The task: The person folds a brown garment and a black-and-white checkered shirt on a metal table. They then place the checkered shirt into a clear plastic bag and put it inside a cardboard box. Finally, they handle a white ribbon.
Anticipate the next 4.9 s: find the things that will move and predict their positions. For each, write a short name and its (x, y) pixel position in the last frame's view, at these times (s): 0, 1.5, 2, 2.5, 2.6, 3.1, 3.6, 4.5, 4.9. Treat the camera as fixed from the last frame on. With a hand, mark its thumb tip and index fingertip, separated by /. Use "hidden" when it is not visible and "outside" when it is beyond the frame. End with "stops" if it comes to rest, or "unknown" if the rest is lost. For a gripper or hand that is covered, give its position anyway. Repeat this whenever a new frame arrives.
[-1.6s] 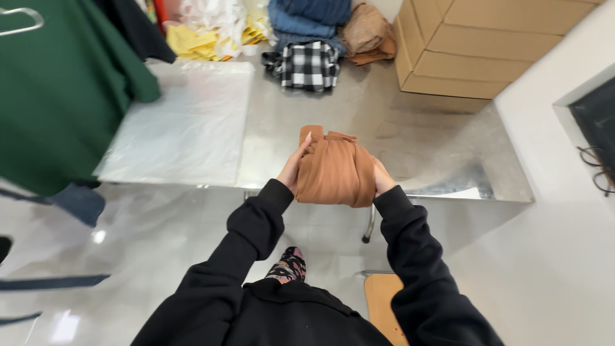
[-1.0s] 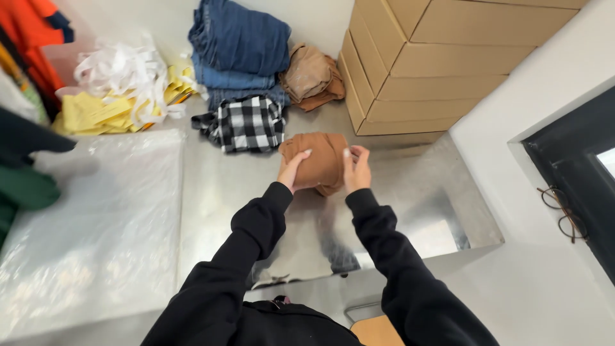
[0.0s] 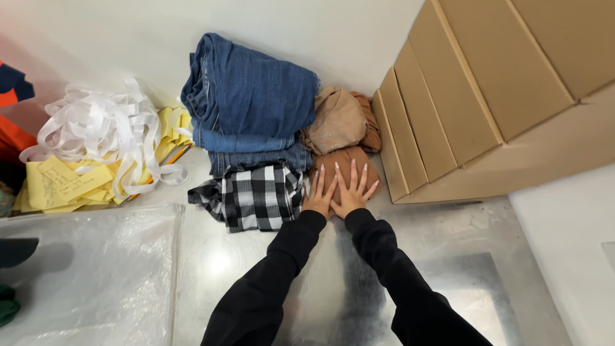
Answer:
left hand: (336, 208)/(338, 176) (295, 229)/(263, 194) outside outside outside outside outside outside outside
right hand: (331, 200)/(335, 164) (336, 208)/(346, 191) outside outside outside outside outside outside outside

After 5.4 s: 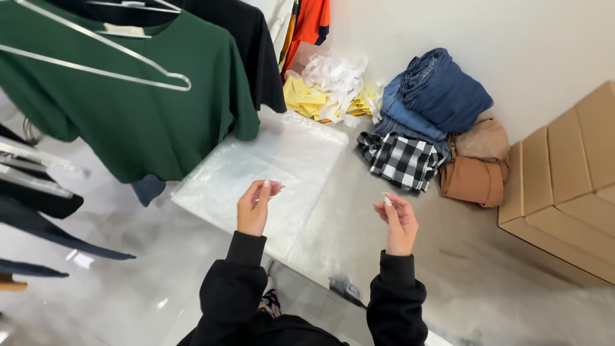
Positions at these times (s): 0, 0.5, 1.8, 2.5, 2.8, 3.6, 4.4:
clear plastic bag: (264, 178) (264, 178) (268, 174) (290, 211) (299, 243) (299, 212) (304, 201)
left hand: (268, 182)/(278, 184) (317, 140)/(317, 141) (321, 139)/(321, 135) (377, 247)/(373, 244) (379, 263)/(376, 257) (345, 211)/(339, 221) (352, 159)/(345, 168)
right hand: (386, 203)/(385, 197) (381, 176)/(381, 173) (384, 162)/(386, 158) (380, 224)/(370, 233) (379, 262)/(376, 241) (419, 214)/(413, 211) (413, 166)/(399, 178)

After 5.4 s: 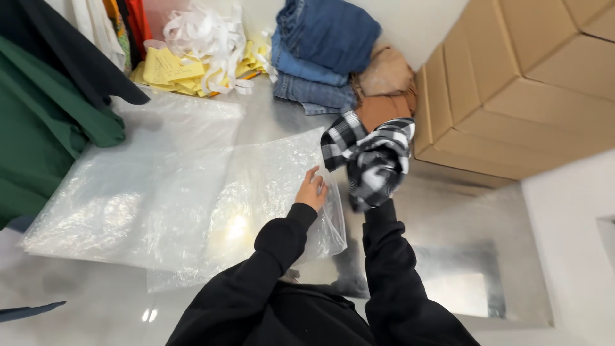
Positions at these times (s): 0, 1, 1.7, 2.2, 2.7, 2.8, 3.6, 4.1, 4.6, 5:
black-and-white checkered shirt: (373, 159) (343, 233) (311, 197) (302, 204) (269, 185) (261, 182) (229, 140) (223, 139) (223, 139) (229, 149)
clear plastic bag: (250, 207) (276, 214) (299, 194) (285, 188) (268, 190) (262, 184) (234, 173) (237, 179) (240, 189) (244, 197)
left hand: (325, 185)/(320, 188) (343, 212)/(341, 210) (358, 232)/(356, 230) (261, 222)/(237, 222) (242, 232)/(239, 226) (221, 227)/(220, 220) (188, 207)/(189, 214) (196, 215)/(198, 222) (202, 255)/(200, 260) (199, 286)/(200, 286)
right hand: (383, 157)/(367, 158) (342, 195)/(338, 197) (332, 200)/(325, 201) (304, 210)/(302, 204) (265, 196)/(283, 192) (258, 197)/(283, 195) (225, 149)/(239, 150) (251, 175)/(259, 168) (336, 232)/(340, 227) (332, 229)/(336, 228)

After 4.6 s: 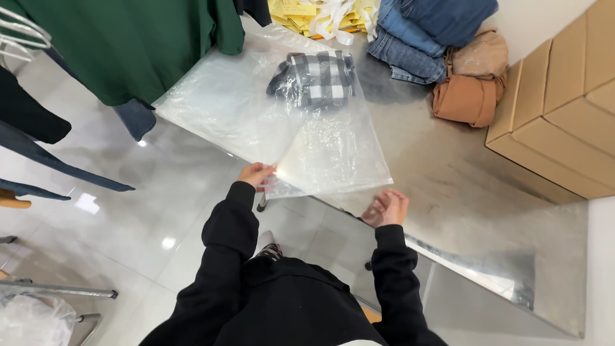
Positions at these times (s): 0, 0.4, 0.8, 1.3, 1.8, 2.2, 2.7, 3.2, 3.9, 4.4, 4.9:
black-and-white checkered shirt: (315, 79) (318, 88) (334, 112) (343, 104) (341, 106) (336, 94) (346, 40) (326, 108) (324, 117) (329, 107) (327, 109)
clear plastic bag: (322, 120) (322, 136) (330, 161) (330, 156) (332, 146) (336, 94) (348, 26) (320, 109) (321, 111) (323, 105) (326, 105)
left hand: (276, 165)/(271, 170) (263, 191)/(263, 193) (266, 194)/(258, 196) (265, 152)/(250, 150) (278, 129)/(270, 126) (283, 42)/(278, 44) (282, 3)/(280, 2) (259, 113)/(256, 123) (265, 115)/(262, 118) (268, 96)/(266, 101) (325, 101)/(327, 88)
right hand: (387, 191)/(391, 189) (384, 187)/(387, 189) (387, 226)/(388, 223) (380, 165)/(383, 165) (381, 144)/(383, 144) (406, 78)/(407, 81) (420, 44)/(420, 46) (378, 148)/(374, 156) (367, 141)/(368, 145) (375, 134)/(379, 135) (330, 105)/(341, 91)

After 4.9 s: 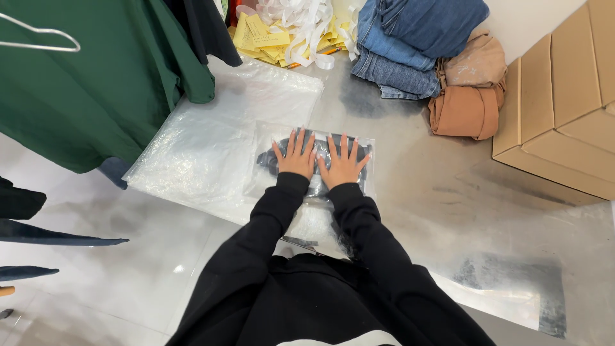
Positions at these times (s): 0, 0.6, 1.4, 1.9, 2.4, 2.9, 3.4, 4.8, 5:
black-and-white checkered shirt: (317, 161) (319, 164) (314, 170) (316, 170) (271, 152) (257, 145) stops
clear plastic bag: (315, 165) (316, 167) (310, 173) (313, 172) (275, 154) (254, 149) stops
left hand: (314, 150)/(314, 134) (314, 155)/(307, 137) (265, 149)/(259, 138) (265, 164)/(254, 160) (217, 148)/(204, 137) (331, 90)/(337, 85) outside unknown
right hand: (320, 154)/(330, 136) (319, 161)/(331, 141) (354, 166)/(364, 157) (362, 176)/(371, 181) (337, 154)/(341, 141) (473, 146)/(477, 138) outside unknown

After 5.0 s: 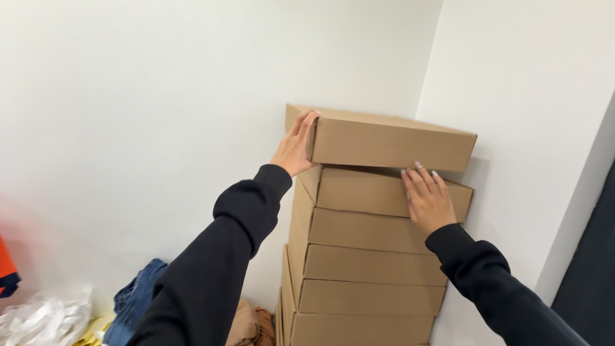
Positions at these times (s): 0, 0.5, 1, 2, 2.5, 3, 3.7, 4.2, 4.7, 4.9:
cardboard box: (384, 139) (210, 131) (51, 298) outside outside outside outside outside outside outside
left hand: (314, 162)/(318, 113) (163, 203)/(136, 192) outside outside outside outside outside outside outside outside
right hand: (413, 195)/(403, 174) (316, 204)/(329, 182) (191, 311)/(200, 326) outside outside outside outside outside outside outside

